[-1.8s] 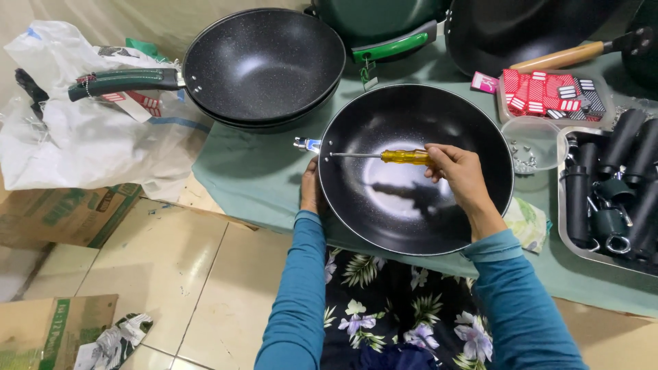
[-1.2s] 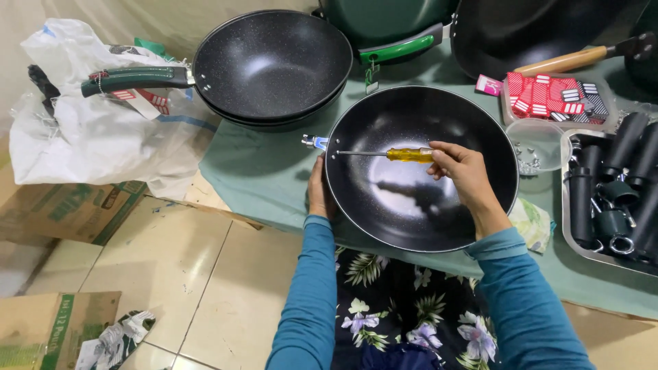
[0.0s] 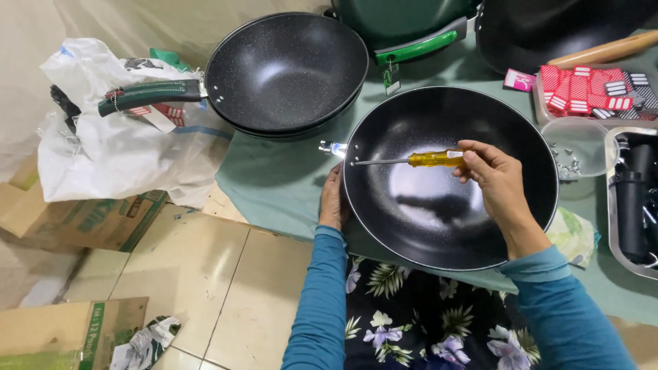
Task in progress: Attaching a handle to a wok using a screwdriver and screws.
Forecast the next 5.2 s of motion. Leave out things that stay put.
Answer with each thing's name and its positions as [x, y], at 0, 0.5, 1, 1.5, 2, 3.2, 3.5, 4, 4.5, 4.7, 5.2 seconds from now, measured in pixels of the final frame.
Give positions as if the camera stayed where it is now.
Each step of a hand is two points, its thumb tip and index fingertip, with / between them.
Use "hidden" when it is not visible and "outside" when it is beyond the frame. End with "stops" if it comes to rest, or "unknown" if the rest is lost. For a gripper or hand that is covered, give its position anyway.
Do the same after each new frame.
black wok with metal handle bracket: [450, 178] [452, 179] [448, 178] [445, 178] [443, 178] [440, 177] stops
right hand: [467, 152]/[464, 142] [469, 156]/[464, 145] [462, 162]/[460, 141] [459, 160]/[456, 149] [456, 157]/[452, 152] [455, 159]/[449, 150] [454, 158]/[454, 142] [453, 157]/[449, 144] [455, 156]/[449, 145] [455, 148]/[447, 148] [455, 153]/[452, 136]

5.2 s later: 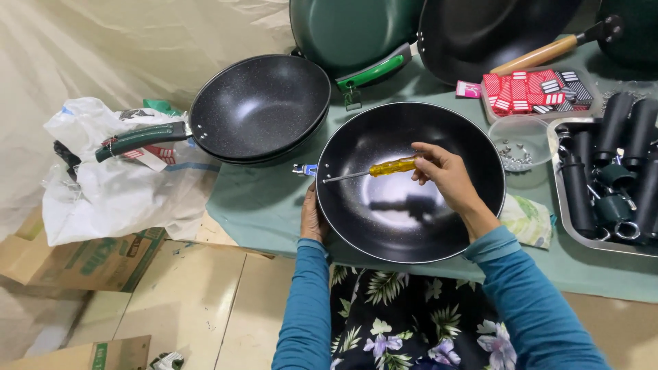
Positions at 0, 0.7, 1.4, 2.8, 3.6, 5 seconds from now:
right hand: [418, 160]/[413, 144] [418, 164]/[415, 146] [417, 154]/[408, 159] [412, 161]/[408, 153] [412, 160]/[406, 158] [413, 163]/[409, 148]

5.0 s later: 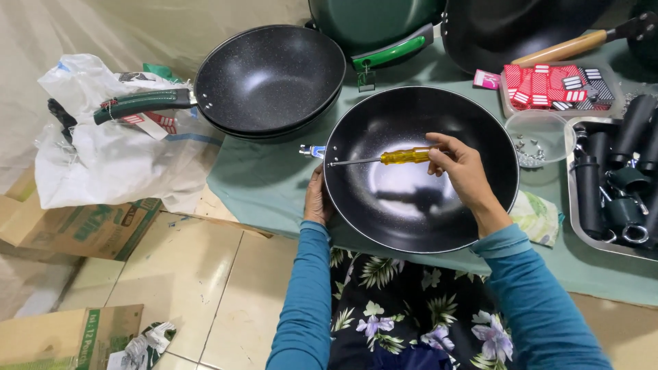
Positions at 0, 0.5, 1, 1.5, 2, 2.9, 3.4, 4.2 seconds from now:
right hand: [432, 151]/[429, 135] [429, 154]/[426, 136] [429, 154]/[427, 134] [431, 149]/[426, 140] [430, 147]/[425, 143] [425, 154]/[422, 138] [426, 150]/[423, 141] [423, 156]/[421, 147]

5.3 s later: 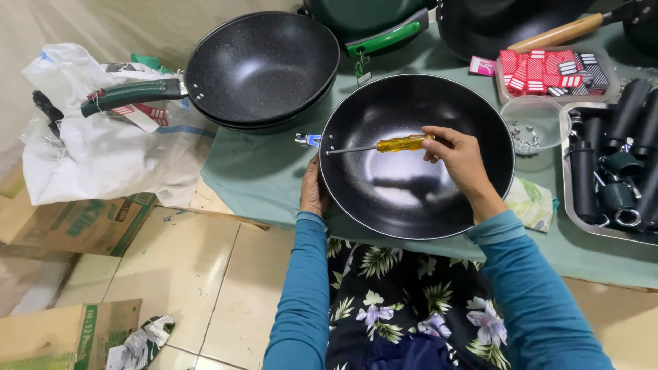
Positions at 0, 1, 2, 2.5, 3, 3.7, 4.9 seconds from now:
black wok with metal handle bracket: [416, 157] [419, 148] [413, 153] [412, 179] [394, 191] [385, 198] [394, 181]
yellow-handled screwdriver: [391, 145] [538, 191] [550, 177] [558, 192] stops
left hand: [320, 159]/[322, 153] [456, 200]/[467, 194] [469, 216]/[480, 198] [415, 275]/[418, 257] [335, 232]/[326, 216] [346, 241]/[337, 221] [396, 230]/[402, 220]
right hand: [425, 142]/[424, 129] [573, 224]/[590, 212] [532, 206]/[537, 192] [517, 185]/[524, 172] [499, 201]/[507, 177] [487, 216]/[489, 191] [541, 240]/[535, 226]

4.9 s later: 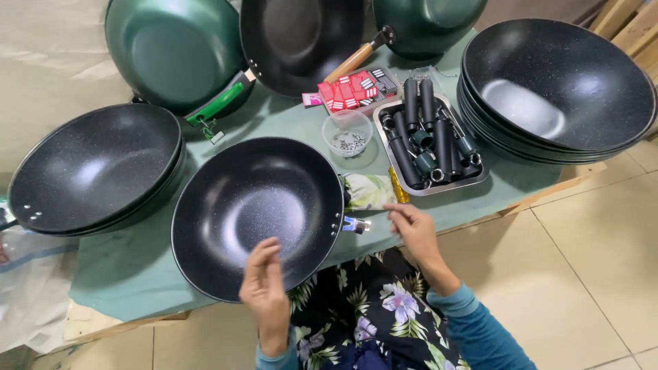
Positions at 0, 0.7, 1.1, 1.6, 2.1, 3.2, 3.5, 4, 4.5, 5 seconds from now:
black tubular handle grip: [443, 146] [439, 145] [432, 141] [395, 229] [398, 264] [404, 243] [399, 236] [385, 227] [384, 225] [385, 215]
left hand: [278, 260]/[278, 249] [349, 228]/[354, 219] [339, 224]/[353, 218] [344, 225]/[355, 219] [341, 224]/[355, 224] [343, 224]/[355, 220] [343, 223]/[351, 226] [346, 223]/[350, 227] [347, 222]/[350, 228] [349, 216]/[350, 223]
right hand: [393, 217]/[385, 208] [391, 155]/[404, 155] [392, 146]/[404, 136] [409, 225]/[400, 208] [416, 260]/[381, 246] [414, 257]/[410, 235] [404, 248]/[400, 228] [391, 237]/[383, 220] [390, 228]/[382, 215] [396, 190]/[385, 191]

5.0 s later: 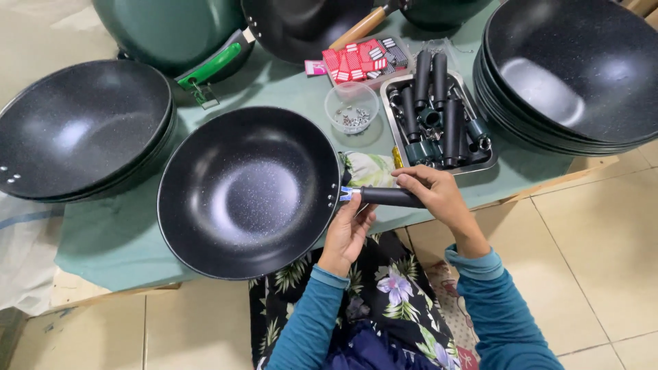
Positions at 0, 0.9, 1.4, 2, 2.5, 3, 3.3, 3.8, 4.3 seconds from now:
green end cap with long bolt: hidden hidden hidden [445, 163] [471, 196] [513, 241] [511, 231] [457, 193] [455, 193]
left hand: [355, 196]/[357, 203] [356, 193]/[360, 199] [353, 192]/[358, 197] [354, 191]/[358, 197] [357, 189]/[360, 197] [355, 194]/[364, 192] [356, 194]/[365, 191] [357, 193]/[365, 191] [358, 191]/[363, 198]
right hand: [409, 171]/[396, 171] [428, 127]/[421, 112] [409, 167]/[427, 179] [449, 165]/[444, 166] [486, 208]/[475, 202] [539, 252]/[530, 244] [537, 239]/[529, 230] [480, 192]/[471, 188] [476, 193]/[472, 182]

